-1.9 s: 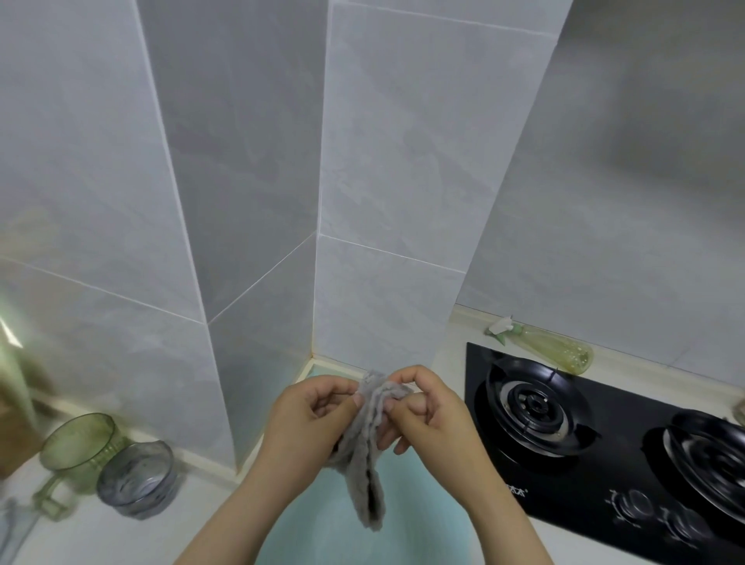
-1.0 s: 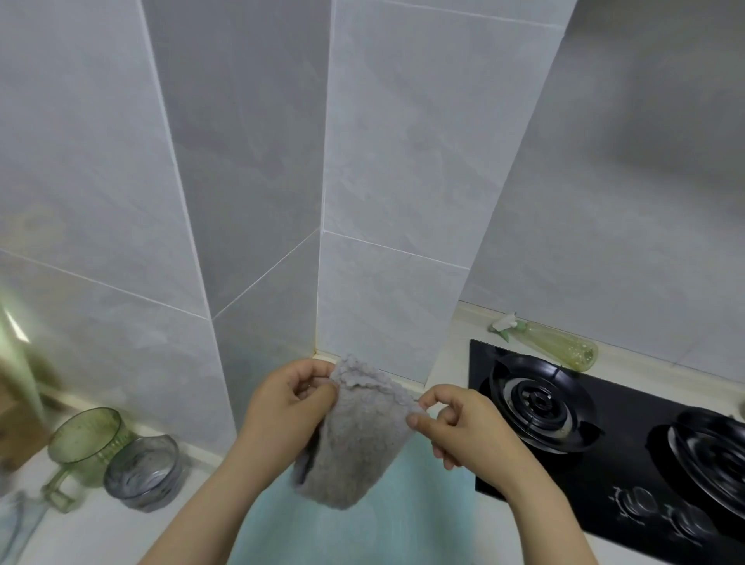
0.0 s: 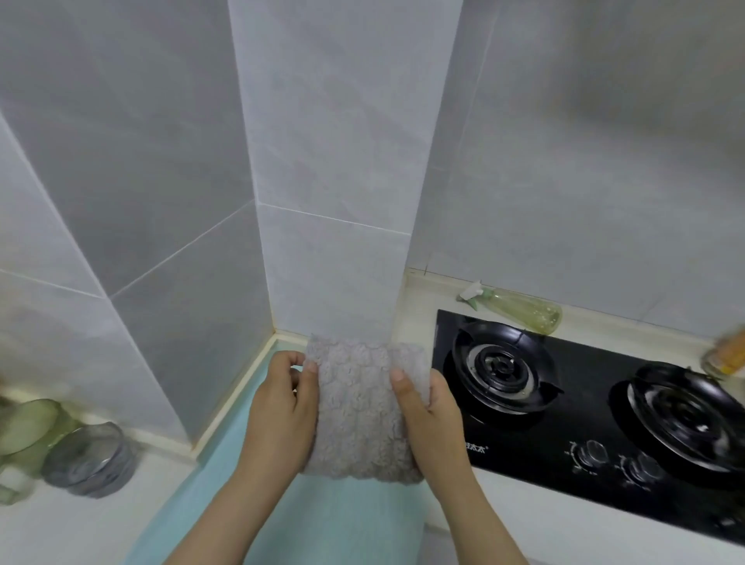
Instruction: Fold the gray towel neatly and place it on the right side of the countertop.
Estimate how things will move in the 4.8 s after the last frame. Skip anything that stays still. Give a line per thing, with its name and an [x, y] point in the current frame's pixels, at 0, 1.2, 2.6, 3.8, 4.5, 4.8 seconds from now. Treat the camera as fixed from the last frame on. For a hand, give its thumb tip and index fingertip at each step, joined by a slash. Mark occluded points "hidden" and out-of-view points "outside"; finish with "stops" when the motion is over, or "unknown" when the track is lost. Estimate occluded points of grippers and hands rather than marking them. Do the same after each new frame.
gray textured towel: [361, 410] outside outside outside outside outside
left hand: [309, 356]/[312, 363] outside outside outside outside outside
right hand: [396, 370]/[395, 379] outside outside outside outside outside

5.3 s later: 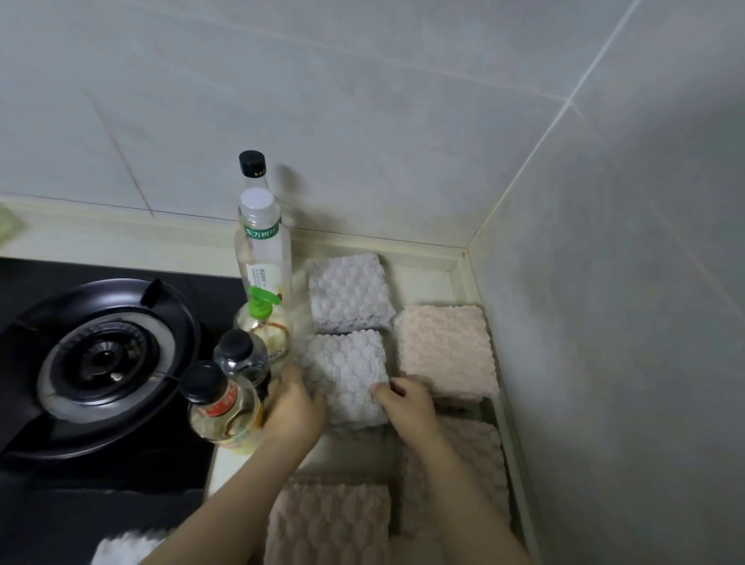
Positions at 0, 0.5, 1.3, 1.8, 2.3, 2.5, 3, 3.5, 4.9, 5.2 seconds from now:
gray textured towel: [347, 376] [354, 384] [352, 397] [352, 397] [352, 397] [352, 397] [352, 397] [350, 383] [347, 368] [352, 353]
stack of folded gray towels: [348, 292] [348, 292] [350, 286] [346, 291] [353, 280] stops
stack of folded pink towels: [446, 350] [446, 350] [447, 341] [441, 314] [436, 282] stops
stack of folded pink towels: [466, 472] [466, 472] [466, 472] [466, 472] [466, 472] [466, 472] [466, 472] [455, 475] [450, 407] [444, 372]
left hand: [318, 393]/[292, 366] [315, 404]/[303, 371] [372, 321]/[361, 284] [361, 325]/[361, 295] [364, 307]/[364, 280] [365, 309]/[368, 279] [382, 322]/[370, 295] [383, 424]/[372, 377] [375, 413]/[373, 378] [380, 394]/[377, 361]
right hand: [376, 389]/[382, 403] [382, 404]/[378, 404] [424, 393]/[448, 331] [417, 357]/[444, 306] [411, 315]/[440, 272] [412, 310]/[439, 268] [420, 338]/[447, 294] [446, 428]/[461, 385] [423, 429]/[462, 388] [420, 392]/[454, 355]

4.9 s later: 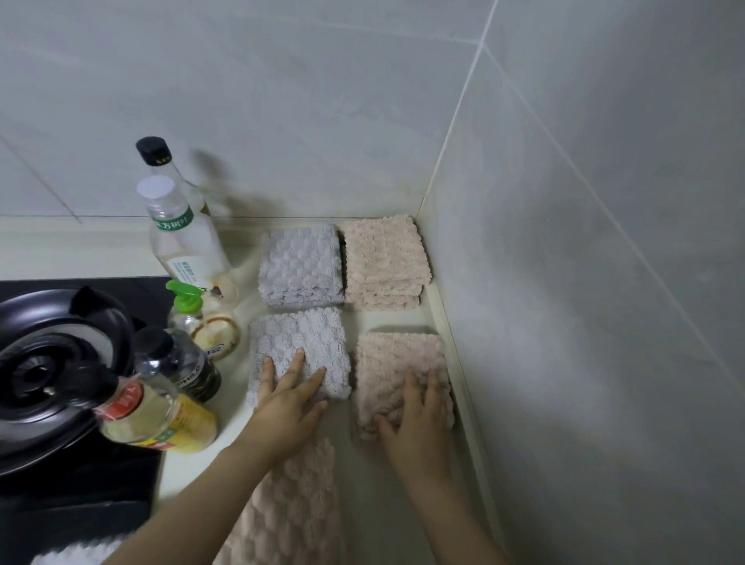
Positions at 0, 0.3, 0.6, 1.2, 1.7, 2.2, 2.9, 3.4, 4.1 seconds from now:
gray textured towel: [299, 354] [302, 338] stops
stack of folded pink towels: [403, 380] [396, 349] [395, 332] stops
stack of folded pink towels: [289, 510] [289, 510] [289, 510] [289, 510] [289, 510] [314, 465] [322, 457] [366, 453] [416, 443]
stack of folded gray towels: [79, 554] [79, 554] [79, 554] [79, 554] [79, 554] outside [166, 564] [227, 537] [312, 478]
left hand: [324, 396]/[323, 361] [328, 375]/[325, 343] [328, 371]/[330, 343] [314, 382]/[317, 347] [225, 519]/[226, 463] outside outside outside/[189, 557] [343, 548]/[313, 473]
right hand: [375, 405]/[413, 360] [372, 369]/[405, 328] [369, 351]/[399, 312] [366, 375]/[393, 339] [293, 485]/[315, 422] outside/[212, 557] outside/[232, 530] outside/[306, 519] [396, 547]/[393, 478]

